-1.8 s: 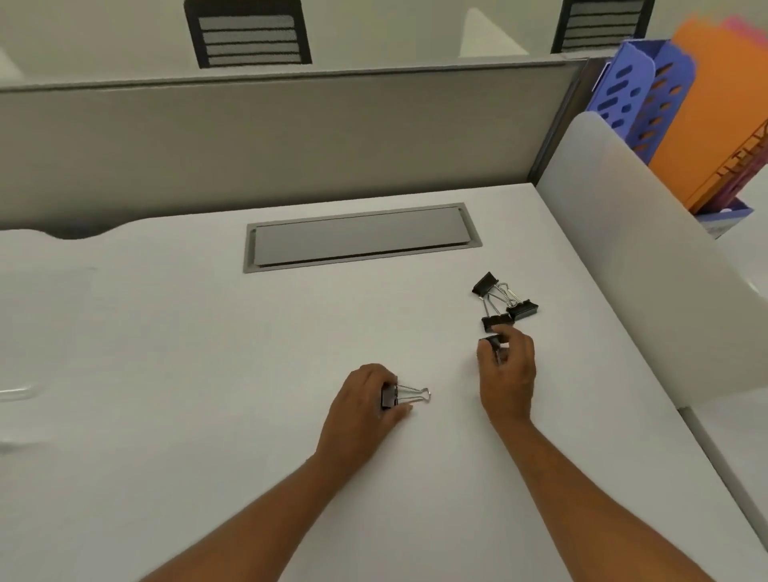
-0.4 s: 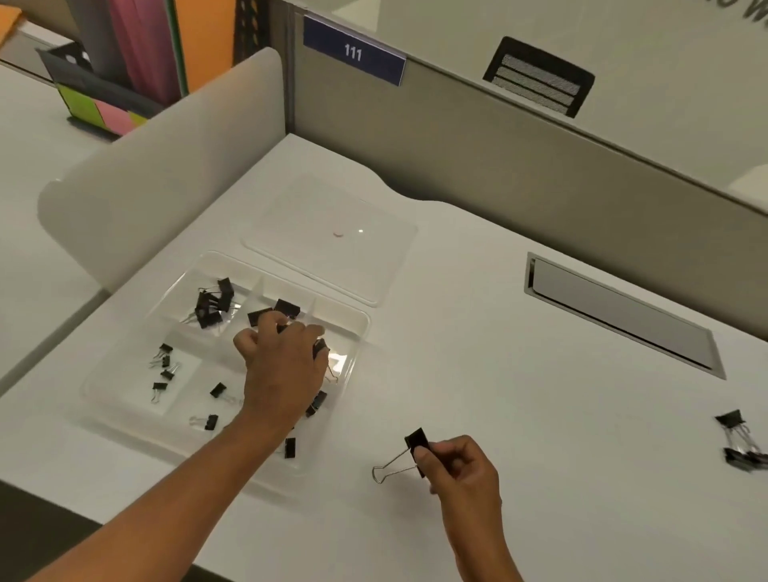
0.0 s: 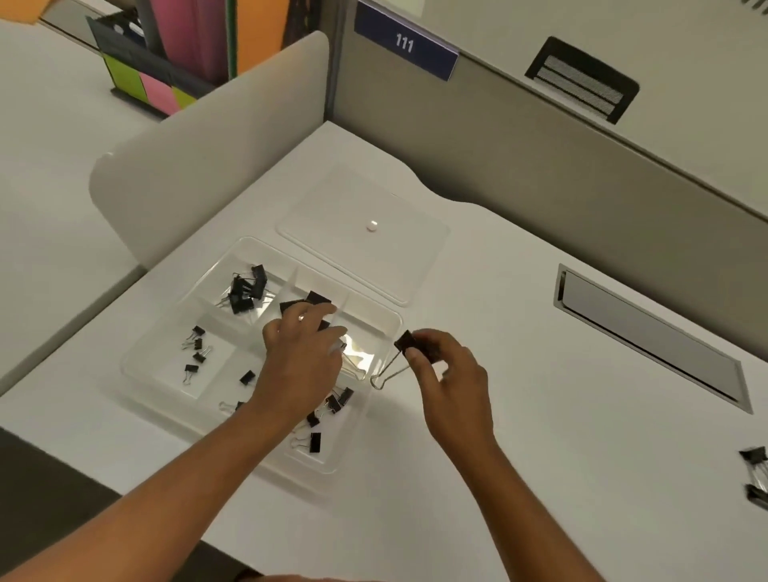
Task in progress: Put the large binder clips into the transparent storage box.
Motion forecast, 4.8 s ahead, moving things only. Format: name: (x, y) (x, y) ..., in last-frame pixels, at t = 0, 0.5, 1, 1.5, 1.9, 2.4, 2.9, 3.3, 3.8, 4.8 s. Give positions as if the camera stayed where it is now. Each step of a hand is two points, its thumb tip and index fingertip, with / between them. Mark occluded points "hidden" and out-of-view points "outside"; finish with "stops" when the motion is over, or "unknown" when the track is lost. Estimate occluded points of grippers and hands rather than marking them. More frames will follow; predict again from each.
large black binder clip: (409, 346) (362, 347) (366, 340) stops
large black binder clip: (757, 496) (757, 496) (757, 496) (757, 496) (757, 496) (759, 481) (683, 484) (642, 497) (612, 535) (320, 361)
large black binder clip: outside outside outside outside outside outside (762, 514) (691, 529) (690, 523) (418, 342)
large black binder clip: (754, 457) (754, 457) (754, 457) (754, 457) (754, 457) (754, 457) (747, 471) (650, 484) (627, 468) (339, 349)
left hand: (334, 347)/(343, 341) (322, 363)/(331, 342) (473, 399)/(480, 365) (691, 523)/(708, 475) (751, 560)/(755, 521) (761, 509)/outside (688, 504)/(709, 504) (655, 498)/(666, 490) (666, 473)/(649, 485) (349, 361)/(354, 354)
right hand: (411, 351)/(410, 339) (366, 347)/(371, 342) (500, 397)/(510, 363) (701, 526)/(730, 501) (758, 561)/outside outside (757, 510)/(766, 511) (680, 525)/(692, 528) (671, 515)/(684, 518) (406, 344)/(418, 324)

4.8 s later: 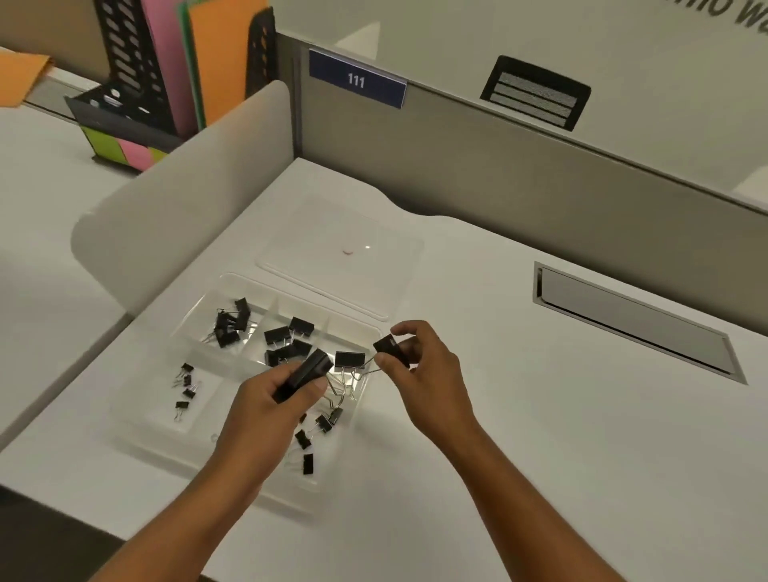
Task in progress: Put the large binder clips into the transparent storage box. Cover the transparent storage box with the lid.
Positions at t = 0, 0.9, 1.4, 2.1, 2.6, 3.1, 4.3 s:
large black binder clip: (298, 379) (273, 383) (257, 371) (333, 341) (324, 363) hidden hidden
large black binder clip: (316, 366) (294, 370) (321, 367) (325, 359) hidden hidden hidden
transparent plastic lid: (344, 256) (344, 256) (344, 256) (344, 256) (344, 256) (344, 256) (354, 290)
left hand: (325, 376)/(328, 369) (298, 367)/(305, 369) (273, 374)/(285, 351) (320, 377)/(307, 322) (301, 368)/(299, 325) (308, 236)/(297, 224) (234, 254)/(238, 233)
right hand: (380, 353)/(390, 333) (305, 369)/(296, 356) (336, 354)/(328, 355) (345, 342)/(341, 331) (337, 355)/(327, 348) (391, 280)/(413, 279) (500, 326)/(488, 297)

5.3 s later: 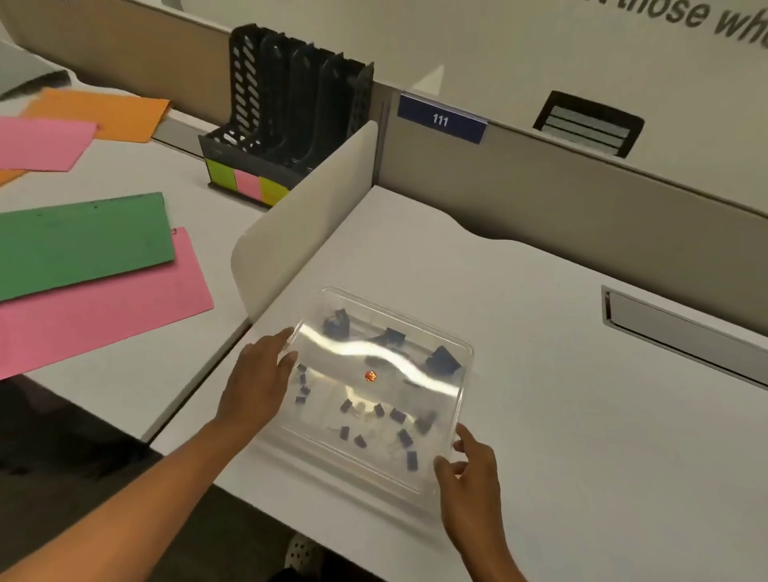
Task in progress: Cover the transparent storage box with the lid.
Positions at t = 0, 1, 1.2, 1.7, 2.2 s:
left hand: (290, 350)/(290, 328) (303, 321)/(299, 307) (338, 272)/(338, 282) (346, 275)/(343, 289) (338, 339)/(333, 306)
right hand: (443, 456)/(453, 421) (471, 402)/(491, 383) (467, 322)/(471, 329) (457, 322)/(451, 346) (419, 372)/(436, 348)

